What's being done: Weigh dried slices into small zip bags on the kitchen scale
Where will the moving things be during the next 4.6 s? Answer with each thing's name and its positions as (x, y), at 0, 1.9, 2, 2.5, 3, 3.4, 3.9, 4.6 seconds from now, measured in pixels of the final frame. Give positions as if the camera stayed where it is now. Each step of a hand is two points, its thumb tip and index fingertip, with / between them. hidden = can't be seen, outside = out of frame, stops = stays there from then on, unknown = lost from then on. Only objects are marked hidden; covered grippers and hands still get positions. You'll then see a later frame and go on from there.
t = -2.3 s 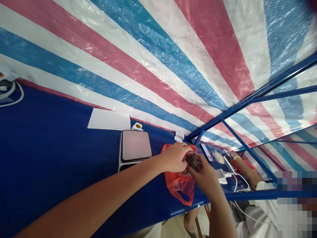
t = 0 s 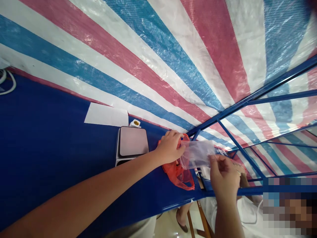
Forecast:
clear zip bags (first bunch): (198, 154) (38, 196) (36, 198) (42, 192) (36, 192) (34, 182) (36, 179) (37, 175)
right hand: (210, 155)/(211, 158) (85, 183)/(104, 162) (86, 182)/(105, 163) (96, 177)/(92, 176) (94, 175)/(92, 173) (96, 178)/(97, 172) (7, 196)/(50, 156) outside/(45, 153)

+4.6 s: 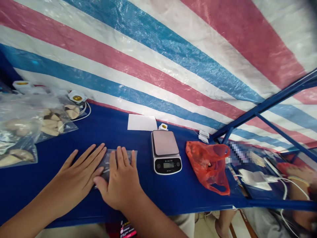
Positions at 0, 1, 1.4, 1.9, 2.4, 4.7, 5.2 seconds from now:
clear zip bags (first bunch): (113, 164) (111, 152) (112, 153) (106, 152) (105, 127) (105, 122) (105, 122)
clear zip bags (second bunch): outside outside outside outside outside (251, 158) (254, 182)
left hand: (98, 172)/(108, 152) (108, 169)/(96, 140) (98, 156)/(88, 142) (99, 175)/(100, 161) (106, 139)/(108, 141) (261, 185)/(245, 175) (223, 150)/(218, 153)
right hand: (97, 177)/(114, 150) (146, 188)/(147, 173) (144, 189)/(143, 176) (133, 191)/(139, 173) (142, 190)/(139, 181) (174, 156)/(174, 150) unknown

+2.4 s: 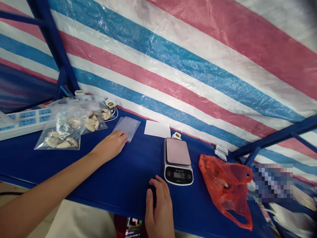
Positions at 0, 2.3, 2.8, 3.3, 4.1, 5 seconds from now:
clear zip bags (second bunch): (61, 132) (271, 179) (282, 213) (290, 237) (241, 182) (238, 172)
left hand: (126, 139)/(127, 141) (280, 209)/(263, 196) (238, 165)/(232, 168) (233, 180)/(234, 179) (231, 179)/(237, 166) (228, 160)/(232, 158)
right hand: (151, 192)/(149, 182) (185, 165)/(185, 158) unknown

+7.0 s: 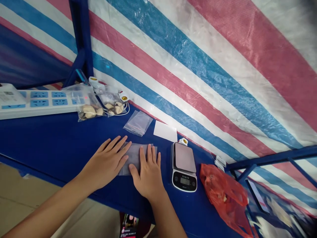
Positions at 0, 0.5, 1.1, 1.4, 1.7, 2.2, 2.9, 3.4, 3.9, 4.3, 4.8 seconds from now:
clear zip bags (second bunch): (135, 159) (137, 159) (137, 158) (138, 158) (137, 158) (137, 156) (142, 115) (137, 118) (142, 121) stops
left hand: (127, 157)/(132, 143) (128, 158)/(128, 139) (128, 141)/(125, 134) (128, 146)/(115, 134) (130, 149)/(118, 136) (130, 148)/(122, 135) (138, 108)/(135, 102) (129, 111)/(123, 106) (137, 126)/(130, 115) (139, 128)/(128, 112) (94, 89)/(74, 74)
right hand: (130, 165)/(141, 147) (150, 162)/(159, 149) (157, 170)/(162, 158) (153, 170)/(158, 158) (152, 170)/(159, 158) (154, 170)/(159, 158) (159, 170)/(161, 160) (159, 170)/(160, 160) stops

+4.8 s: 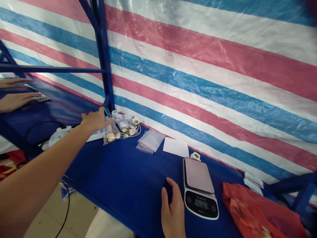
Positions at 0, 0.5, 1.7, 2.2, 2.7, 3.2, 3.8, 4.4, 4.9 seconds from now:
clear zip bags (third bunch): (118, 131) (119, 131) outside outside outside outside (276, 214) (271, 215) (269, 213)
red plastic carrier bag: (260, 215) (260, 215) (260, 215) (262, 221) (263, 225) (266, 235) (262, 236) outside (266, 237)
left hand: (114, 120)/(103, 113) (123, 117)/(119, 117) outside outside outside (274, 213)/(287, 209) (269, 229)/(275, 202) (269, 222)/(271, 203) (266, 219)/(267, 200)
right hand: (167, 187)/(168, 178) (167, 185)/(167, 179) (232, 233)/(211, 214) outside unknown

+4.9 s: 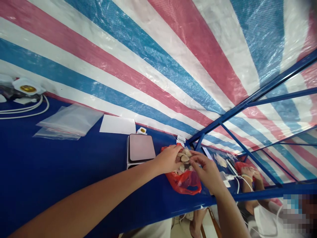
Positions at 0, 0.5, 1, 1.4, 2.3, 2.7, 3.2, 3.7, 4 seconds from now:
clear zip bags (third bunch): (184, 159) (183, 155) (185, 153) (194, 154) (217, 167) (119, 176) (58, 170) (67, 172) (74, 170)
left hand: (182, 164)/(185, 152) (185, 157)/(186, 144) (187, 147)/(187, 137) (185, 151)/(185, 138) (198, 153)/(191, 138) (111, 168)/(108, 151) (55, 181)/(63, 157) unknown
right hand: (189, 160)/(188, 163) (192, 154)/(189, 155) (196, 146)/(192, 147) (208, 146)/(206, 147) (244, 170)/(246, 169) (147, 165)/(147, 163) (67, 163)/(64, 146) outside/(23, 158) (34, 179)/(66, 151)

